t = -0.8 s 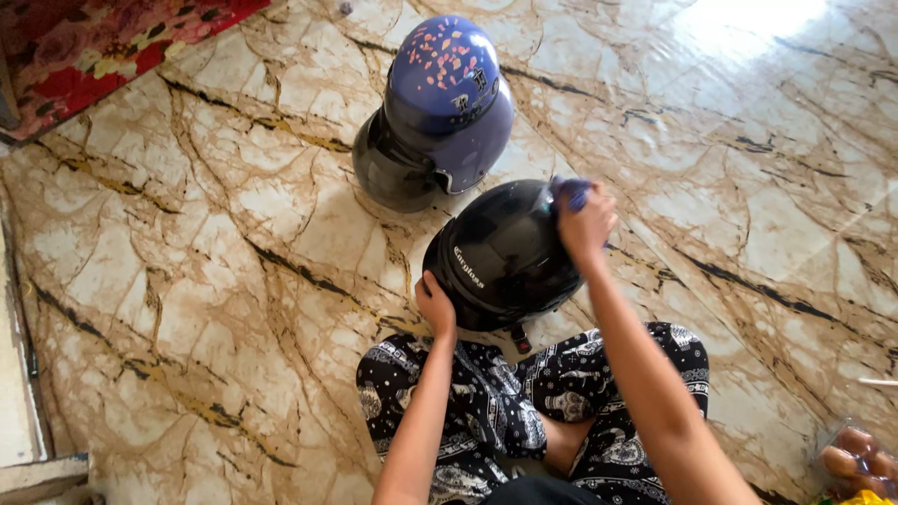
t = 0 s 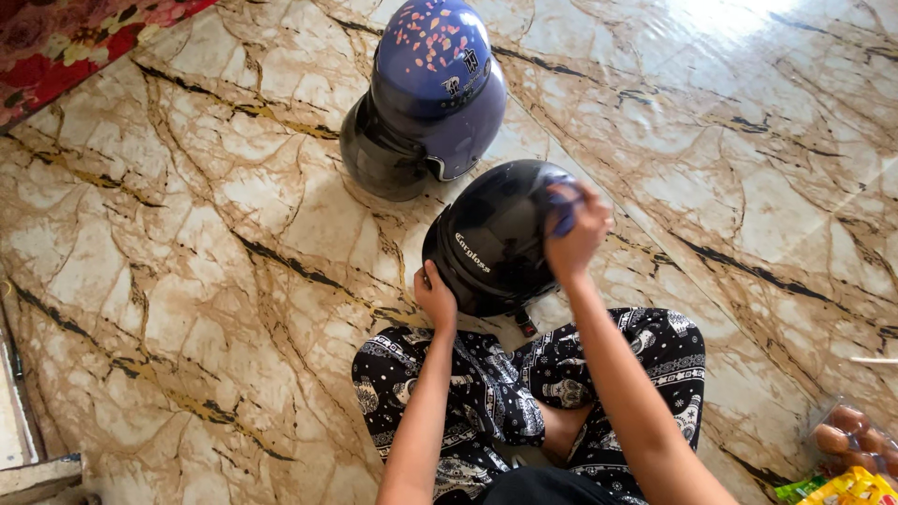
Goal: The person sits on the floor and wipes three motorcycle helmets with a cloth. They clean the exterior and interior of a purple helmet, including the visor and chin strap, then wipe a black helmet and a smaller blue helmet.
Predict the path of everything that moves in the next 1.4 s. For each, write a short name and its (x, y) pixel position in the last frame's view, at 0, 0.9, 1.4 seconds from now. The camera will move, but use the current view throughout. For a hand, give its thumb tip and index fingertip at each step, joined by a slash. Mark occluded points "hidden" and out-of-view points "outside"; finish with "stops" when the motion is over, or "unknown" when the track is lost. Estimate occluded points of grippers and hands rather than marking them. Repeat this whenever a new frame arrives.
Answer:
purple cloth: (561, 205) (473, 254) (587, 184)
right hand: (557, 208)/(560, 195) (482, 258)/(459, 249) (578, 168)/(580, 172)

